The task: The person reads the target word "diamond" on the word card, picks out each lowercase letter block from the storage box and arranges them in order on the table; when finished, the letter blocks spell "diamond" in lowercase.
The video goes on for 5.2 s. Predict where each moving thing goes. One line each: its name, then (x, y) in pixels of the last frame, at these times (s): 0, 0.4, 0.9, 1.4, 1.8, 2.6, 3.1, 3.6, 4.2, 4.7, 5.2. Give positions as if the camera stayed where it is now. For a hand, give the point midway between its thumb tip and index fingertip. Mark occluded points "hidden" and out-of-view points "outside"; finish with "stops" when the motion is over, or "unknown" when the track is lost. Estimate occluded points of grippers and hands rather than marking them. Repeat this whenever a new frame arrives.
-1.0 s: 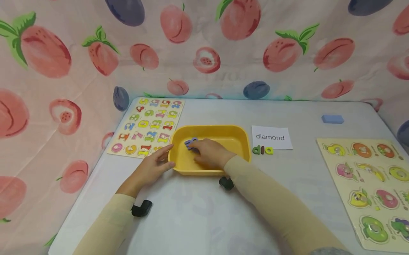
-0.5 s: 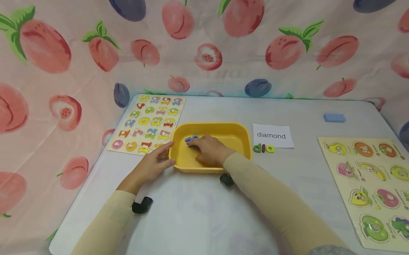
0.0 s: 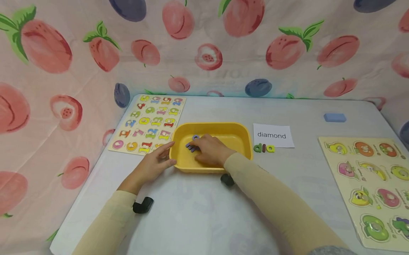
purple letter m block: (191, 147) (193, 151) (192, 153) (191, 154) (191, 154) (206, 149) (228, 143) (251, 138) (277, 139) (283, 146) (283, 149)
right hand: (193, 151) (193, 154) (193, 154) (194, 154) (194, 152) (209, 148) (232, 143) (256, 138) (280, 140) (287, 144) (287, 147)

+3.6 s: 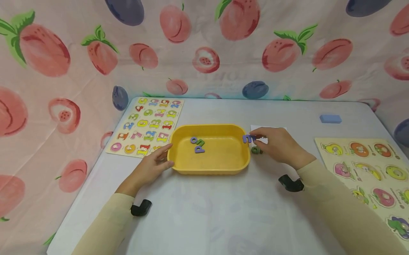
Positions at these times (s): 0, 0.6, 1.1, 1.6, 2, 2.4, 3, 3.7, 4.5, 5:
purple letter m block: (248, 139) (273, 141) (280, 147) (280, 150) stops
right hand: (253, 139) (277, 141) (284, 145) (284, 148) (282, 149) (281, 149) (280, 150) (279, 143) (222, 143) (194, 149)

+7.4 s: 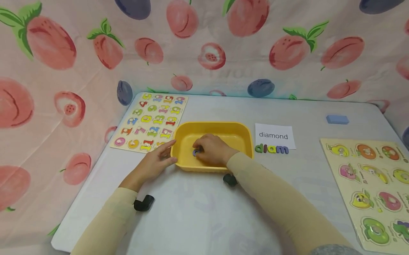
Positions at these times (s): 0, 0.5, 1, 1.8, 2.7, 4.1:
blue-purple letter o block: (196, 152) (196, 152) (196, 150) (213, 145) (249, 139) (294, 148)
right hand: (196, 151) (195, 152) (196, 150) (212, 147) (250, 140) (293, 147)

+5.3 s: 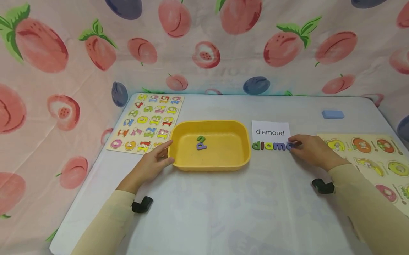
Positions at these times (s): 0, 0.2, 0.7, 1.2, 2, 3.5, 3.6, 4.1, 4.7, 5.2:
green letter n block: (201, 139) (201, 139) (201, 139) (201, 139) (201, 139) (201, 139) (205, 142) (210, 142) stops
right hand: (290, 146) (290, 146) (289, 146) (283, 139) (229, 141) (204, 146) (205, 146) (210, 145) stops

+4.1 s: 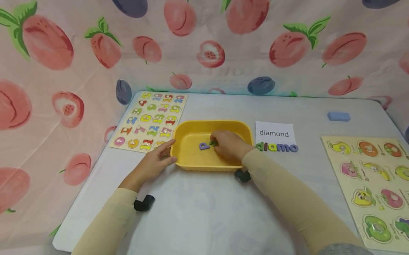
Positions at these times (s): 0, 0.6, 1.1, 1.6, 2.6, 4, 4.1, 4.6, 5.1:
green letter n block: (213, 142) (213, 144) (213, 142) (214, 146) (223, 141) (291, 139) (293, 139) (304, 144) (304, 148)
right hand: (213, 145) (212, 145) (212, 143) (214, 145) (221, 142) (288, 140) (291, 140) (302, 144) (303, 148)

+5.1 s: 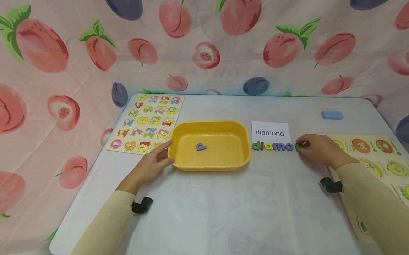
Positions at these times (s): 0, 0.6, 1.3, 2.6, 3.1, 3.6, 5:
right hand: (298, 147) (296, 147) (296, 140) (213, 146) (198, 151) (198, 151) (201, 153)

